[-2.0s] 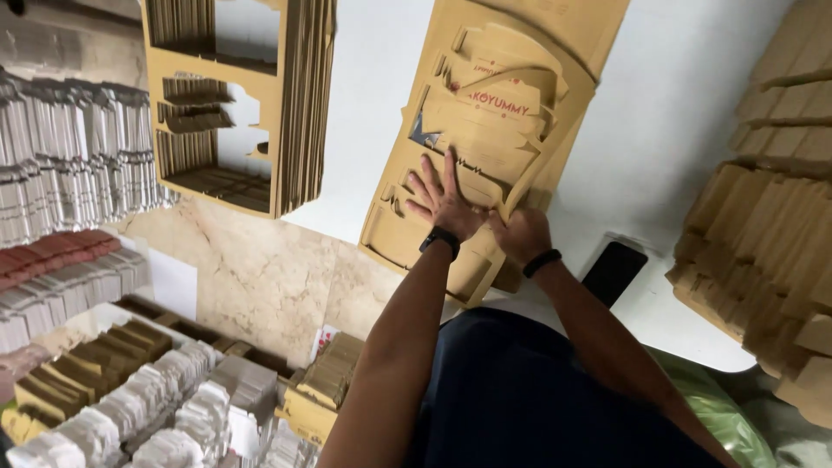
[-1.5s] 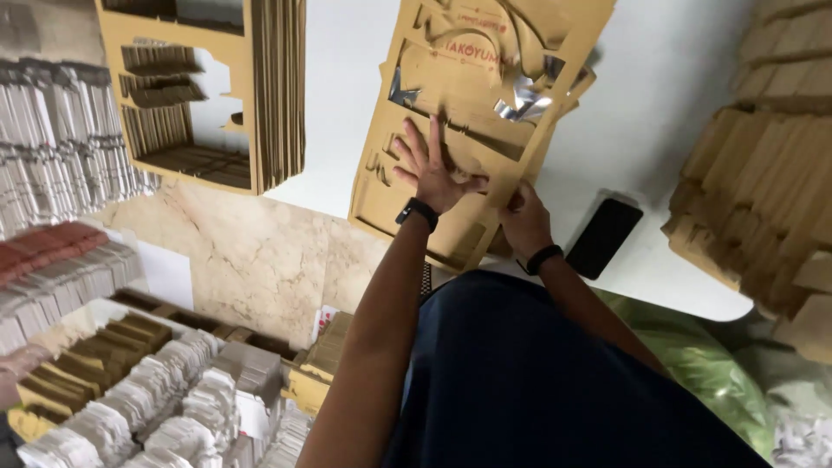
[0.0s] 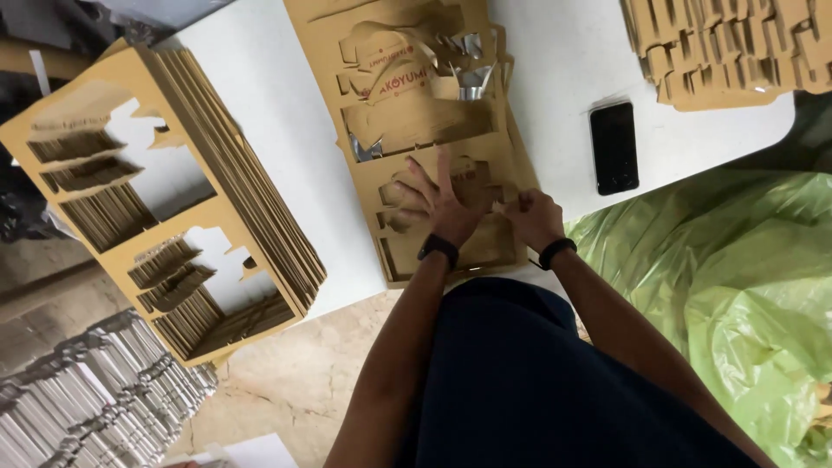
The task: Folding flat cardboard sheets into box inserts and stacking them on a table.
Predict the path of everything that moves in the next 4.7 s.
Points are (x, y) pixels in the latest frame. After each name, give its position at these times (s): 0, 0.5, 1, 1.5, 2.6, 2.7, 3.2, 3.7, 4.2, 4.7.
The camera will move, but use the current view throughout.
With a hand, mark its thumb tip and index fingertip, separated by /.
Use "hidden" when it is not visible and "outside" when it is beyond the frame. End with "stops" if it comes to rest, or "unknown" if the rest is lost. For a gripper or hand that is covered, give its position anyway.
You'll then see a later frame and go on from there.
left hand: (496, 201)/(443, 153) (493, 217)/(457, 156) (487, 192)/(434, 155) (478, 197)/(437, 155) (473, 176)/(425, 154) stops
right hand: (506, 212)/(515, 206) (498, 195)/(497, 211) (504, 190)/(497, 203) (506, 190)/(517, 201) (486, 181)/(511, 177) (484, 180)/(511, 176) (480, 179)/(509, 175) (483, 195)/(496, 193) (484, 188)/(502, 186) (492, 175)/(491, 194)

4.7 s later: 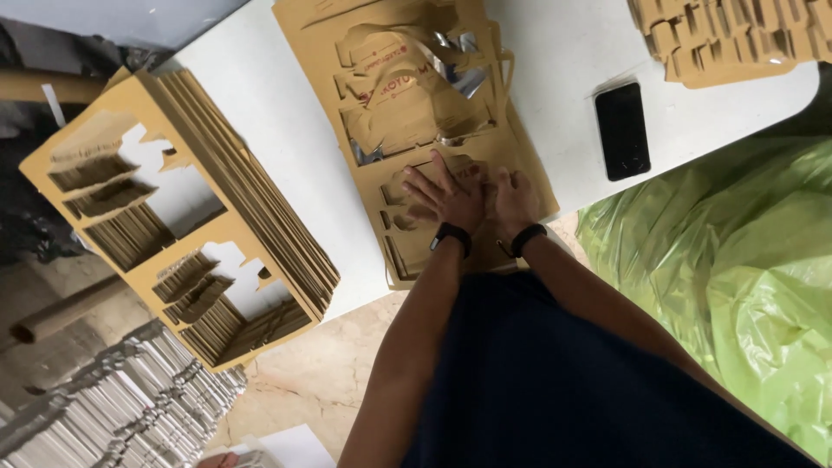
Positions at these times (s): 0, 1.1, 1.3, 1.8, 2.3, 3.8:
brown cardboard cutout frames: (426, 153) (434, 153) (433, 153) (439, 155) (438, 164) outside
left hand: (477, 171)/(431, 153) (478, 178)/(431, 156) (439, 182)/(398, 160) (403, 183)/(381, 161) (399, 205)/(378, 175) outside
right hand: (499, 167)/(500, 186) (503, 161)/(512, 180) (509, 167)/(514, 186) (521, 173)/(520, 195) (510, 243)/(530, 211) (737, 221)/(744, 198)

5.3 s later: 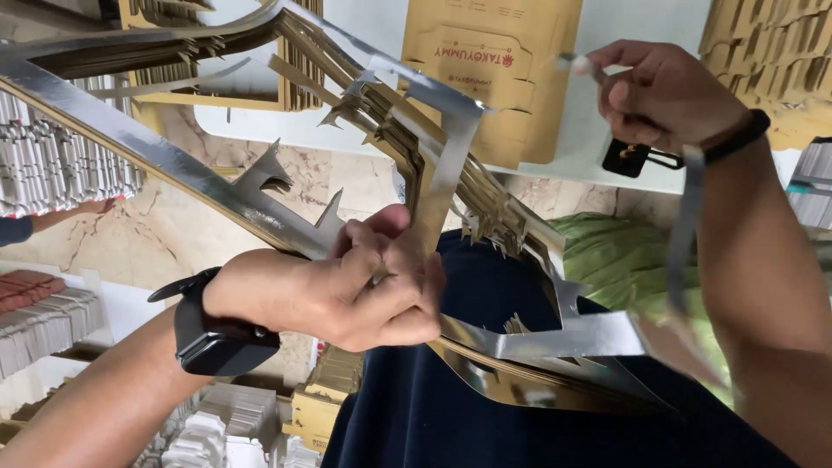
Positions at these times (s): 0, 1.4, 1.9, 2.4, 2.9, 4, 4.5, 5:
brown cardboard cutout frames: (377, 208) (432, 91) (502, 192) (492, 199) (492, 132) (447, 113) (445, 106) (443, 104)
left hand: (404, 221)/(416, 256) (355, 76)/(414, 66) (386, 185)/(439, 198) (375, 187)/(445, 208) (378, 192)/(446, 125) (340, 184)/(303, 132) (336, 170)/(306, 119) (359, 162)/(333, 114)
right hand: (604, 97)/(580, 80) (577, 192)/(574, 179) (604, 117)/(558, 102) (500, 237)/(506, 189) (515, 115)/(575, 63) (544, 127)/(573, 55) (548, 110)/(571, 31) (533, 115)/(547, 43)

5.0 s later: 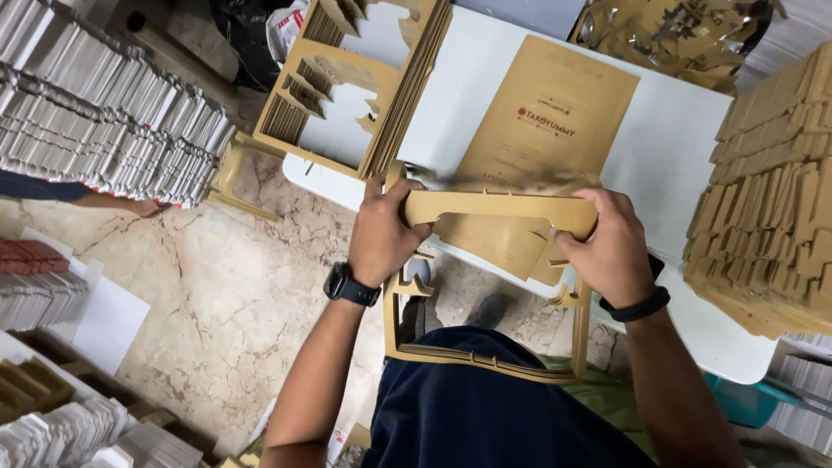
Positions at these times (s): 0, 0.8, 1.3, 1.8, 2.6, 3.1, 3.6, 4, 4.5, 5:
brown cardboard cutout frames: (497, 205) (344, 167) (267, 121) (280, 25) outside (352, 49) (356, 61) (358, 65) (346, 60) (346, 60)
left hand: (425, 225)/(420, 188) (288, 192)/(282, 153) (209, 139)/(196, 99) (218, 33)/outside outside (306, 53)/(313, 29) (317, 69)/(323, 50) (316, 68)/(324, 49) (293, 23)/outside (236, 166)/(239, 176)
right hand: (558, 234)/(577, 190) (402, 198)/(413, 164) (333, 157)/(337, 113) (341, 69)/(355, 31) (331, 1)/outside (380, 90)/(400, 65) (378, 85)/(402, 66) (384, 90)/(405, 75) (374, 72)/(406, 56) (477, 229)/(493, 229)

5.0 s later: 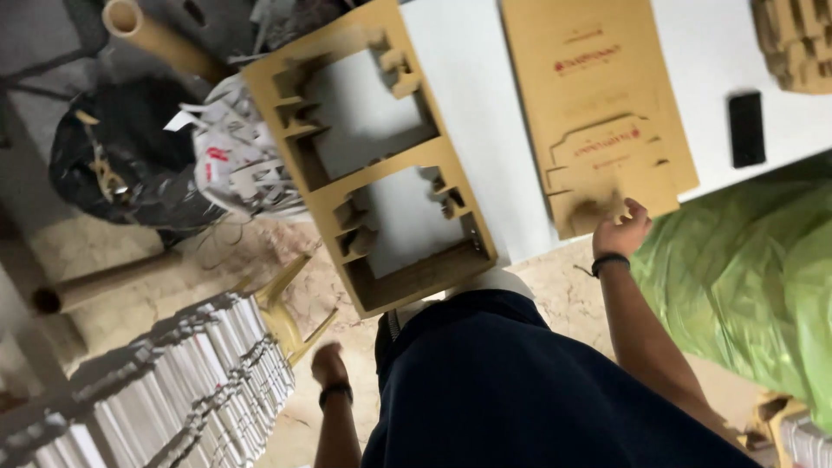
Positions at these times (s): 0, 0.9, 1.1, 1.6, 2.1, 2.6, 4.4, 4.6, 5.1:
bunch of die-cut Takoyummy box blanks: (608, 173) (596, 179) (602, 179) (633, 172) (682, 257) (779, 184) outside stops
left hand: (336, 346)/(344, 349) (419, 388)/(425, 381) (456, 410)/(464, 405) (522, 372)/(529, 366) (720, 311)/(698, 274) outside/(772, 178) (608, 249)/(602, 247) (558, 227)/(540, 222) (585, 198)/(570, 199)
right hand: (609, 212)/(625, 201) (660, 199)/(674, 203) (667, 206)/(672, 200) (704, 207)/(726, 204) (818, 295)/(795, 270) outside outside (744, 182)/(729, 176) (684, 165)/(688, 154)

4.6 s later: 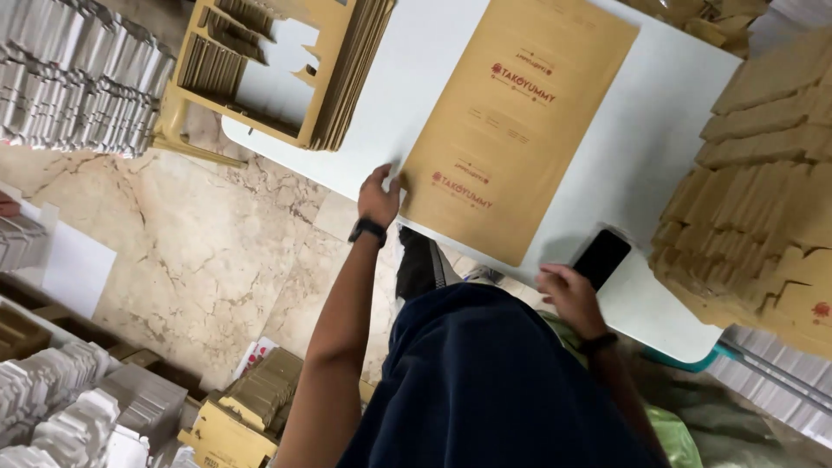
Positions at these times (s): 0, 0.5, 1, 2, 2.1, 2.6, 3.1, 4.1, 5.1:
left hand: (397, 180)/(391, 167) (427, 167)/(425, 168) (435, 144)/(436, 127) (422, 181)/(418, 167) (422, 180)/(418, 166) (418, 189)/(406, 178) (405, 219)/(406, 188) (401, 215)/(401, 198) (410, 200)/(402, 191)
right hand: (546, 273)/(546, 265) (524, 225)/(540, 227) (519, 217)/(530, 223) (518, 231)/(531, 236) (517, 231)/(530, 236) (518, 242)/(540, 245) (501, 258)/(529, 244) (511, 261)/(525, 252) (570, 263)/(611, 273)

